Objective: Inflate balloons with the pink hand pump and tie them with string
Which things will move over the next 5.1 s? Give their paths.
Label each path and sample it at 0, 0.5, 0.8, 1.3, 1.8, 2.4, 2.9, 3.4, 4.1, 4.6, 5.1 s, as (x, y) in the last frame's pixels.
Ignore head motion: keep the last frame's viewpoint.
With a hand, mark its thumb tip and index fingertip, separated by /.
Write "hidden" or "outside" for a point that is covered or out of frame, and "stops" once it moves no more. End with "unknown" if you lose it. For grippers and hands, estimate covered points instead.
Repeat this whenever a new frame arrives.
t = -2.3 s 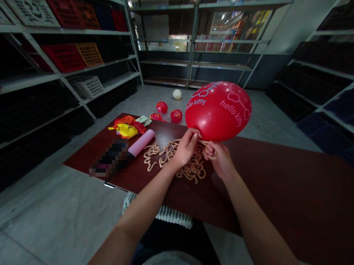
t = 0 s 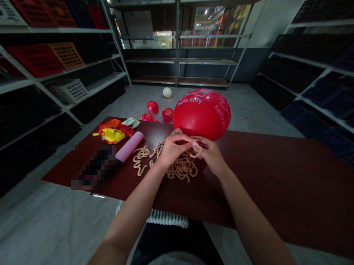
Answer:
red Hello Kitty balloon: (202, 114) (196, 114) (195, 113) (196, 113) (192, 112) (199, 114) (199, 114) (203, 117) (205, 115) (199, 115) (196, 114)
short beige string: (196, 147) (190, 139) (185, 134) (190, 130) (190, 130) (191, 132) (192, 133) (186, 133) (184, 136) (178, 133) (179, 135)
left hand: (195, 143)/(195, 142) (192, 135)/(191, 136) (184, 132)/(187, 145) (194, 141)/(199, 135) (194, 143)/(197, 135) (194, 139)/(195, 141) (196, 143)/(197, 137) (187, 133)/(187, 136) (181, 128)/(183, 132) (174, 125)/(177, 129) (174, 126)/(174, 132)
right hand: (191, 145)/(188, 139) (189, 143)/(188, 142) (192, 141)/(191, 142) (199, 138)/(197, 139) (200, 138)/(197, 138) (198, 143)/(194, 140) (197, 139)/(195, 139) (191, 142)/(188, 142) (193, 140)/(190, 141) (190, 143)/(188, 146) (192, 141)/(189, 142)

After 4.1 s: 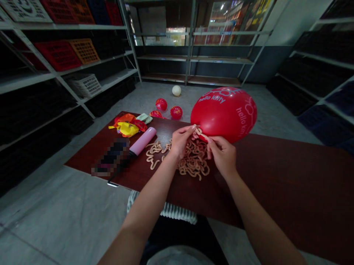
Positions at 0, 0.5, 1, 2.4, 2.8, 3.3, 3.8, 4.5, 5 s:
red Hello Kitty balloon: (223, 114) (218, 114) (214, 113) (266, 73) (295, 145) stops
short beige string: (200, 133) (193, 130) (194, 132) (237, 89) (249, 70) hidden hidden hidden hidden
pink hand pump: (142, 141) (142, 141) (142, 141) (142, 141) (142, 141) (142, 141) (147, 139) (166, 136) (182, 140)
left hand: (197, 126)/(198, 129) (189, 122)/(192, 126) (189, 123)/(189, 130) (230, 105)/(232, 100) (226, 110)/(226, 104) (166, 127)/(167, 123) (140, 155)/(136, 143) (135, 144)/(136, 133) (141, 124)/(145, 122)
right hand: (209, 139)/(205, 140) (204, 141)/(201, 144) (206, 140)/(203, 141) (227, 134)/(224, 132) (225, 134)/(220, 132) (207, 141)/(203, 141) (177, 150)/(173, 149) (163, 144)/(163, 131) (173, 136)/(176, 134)

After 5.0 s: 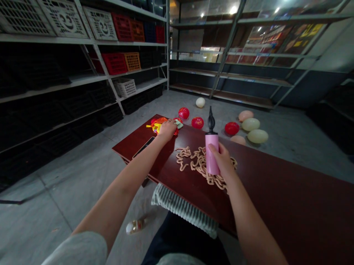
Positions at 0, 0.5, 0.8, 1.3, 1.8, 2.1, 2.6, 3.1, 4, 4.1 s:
pink hand pump: (212, 151) (208, 153) (220, 164) (247, 168) (236, 171) (229, 171) (228, 179) (228, 185) (229, 183) (231, 183)
red Hello Kitty balloon: (175, 131) (189, 129) (214, 138) (225, 150) (228, 154) (219, 151) (187, 139) (189, 140) (197, 140) (198, 140)
left hand: (175, 128)/(178, 127) (184, 120)/(186, 123) (210, 137)/(208, 139) (214, 145)/(205, 144) unknown
right hand: (209, 145)/(208, 143) (212, 146)/(205, 146) (225, 158)/(214, 156) (264, 159)/(242, 150) (249, 163)/(226, 155) (241, 162)/(220, 156) (230, 165)/(215, 172) (225, 169)/(216, 181) (231, 167)/(219, 175) (231, 167)/(219, 174)

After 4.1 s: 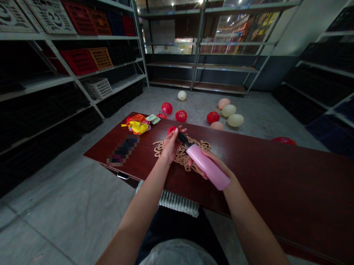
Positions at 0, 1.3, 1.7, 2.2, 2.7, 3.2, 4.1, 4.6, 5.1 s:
pink hand pump: (206, 166) (211, 128) (213, 130) (226, 117) (226, 108) (210, 115) (225, 109) (237, 103) (219, 109)
red Hello Kitty balloon: (172, 131) (183, 98) (165, 90) (137, 83) (153, 94) (167, 104) (144, 93) (137, 97) (153, 99)
left hand: (177, 129)/(180, 127) (198, 87)/(206, 99) (178, 87)/(182, 103) (151, 74)/(163, 93) (169, 85)/(175, 101) (181, 99)/(184, 107) (154, 81)/(168, 98) (144, 85)/(159, 87) (167, 89)/(183, 90)
right hand: (200, 150)/(191, 159) (205, 137)/(207, 126) (213, 137)/(216, 132) (227, 125)/(230, 117) (229, 113)/(233, 108) (217, 117)/(216, 112) (226, 114)/(227, 107) (235, 107)/(247, 99) unknown

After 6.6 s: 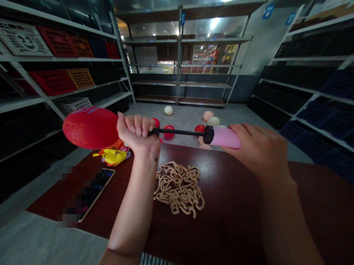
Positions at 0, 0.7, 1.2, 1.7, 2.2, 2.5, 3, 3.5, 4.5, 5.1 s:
pink hand pump: (225, 138) (198, 144) (202, 142) (219, 139) (204, 144) (199, 143) (201, 146) (220, 142) (202, 142) (202, 143)
red Hello Kitty balloon: (91, 128) (126, 125) (120, 127) (80, 129) (119, 126) (129, 125) (124, 126) (84, 122) (136, 127) (114, 132)
left hand: (121, 111)/(132, 132) (148, 115)/(165, 117) (142, 116)/(152, 131) (116, 112)/(124, 130) (152, 115)/(160, 137) (159, 118)/(163, 132) (150, 123)/(149, 130) (125, 107)/(134, 128) (155, 115)/(168, 131) (136, 113)/(148, 132)
right hand: (222, 140)/(229, 131) (203, 146)/(207, 141) (205, 145)/(208, 138) (219, 141)/(224, 130) (207, 147)/(214, 140) (202, 147)/(207, 141) (202, 155)/(206, 147) (219, 145)/(222, 135) (207, 147)/(209, 137) (207, 145)/(207, 136)

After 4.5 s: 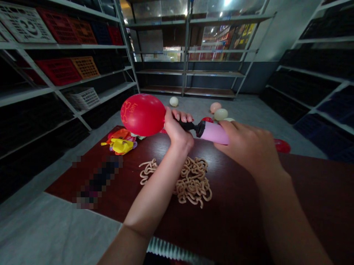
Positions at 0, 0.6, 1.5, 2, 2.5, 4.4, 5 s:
pink hand pump: (215, 133) (214, 134) (211, 136) (205, 135) (230, 129) (244, 131) (228, 131)
red Hello Kitty balloon: (143, 115) (121, 120) (123, 113) (134, 116) (90, 117) (88, 120) (111, 122)
left hand: (164, 103)/(177, 120) (144, 101)/(156, 121) (155, 99)/(165, 124) (161, 107)/(165, 123) (125, 98)/(134, 119) (128, 98)/(137, 121) (150, 100)/(162, 126)
right hand: (219, 139)/(221, 128) (219, 136)/(218, 127) (214, 141)/(217, 131) (209, 140)/(213, 133) (229, 131)/(230, 123) unknown

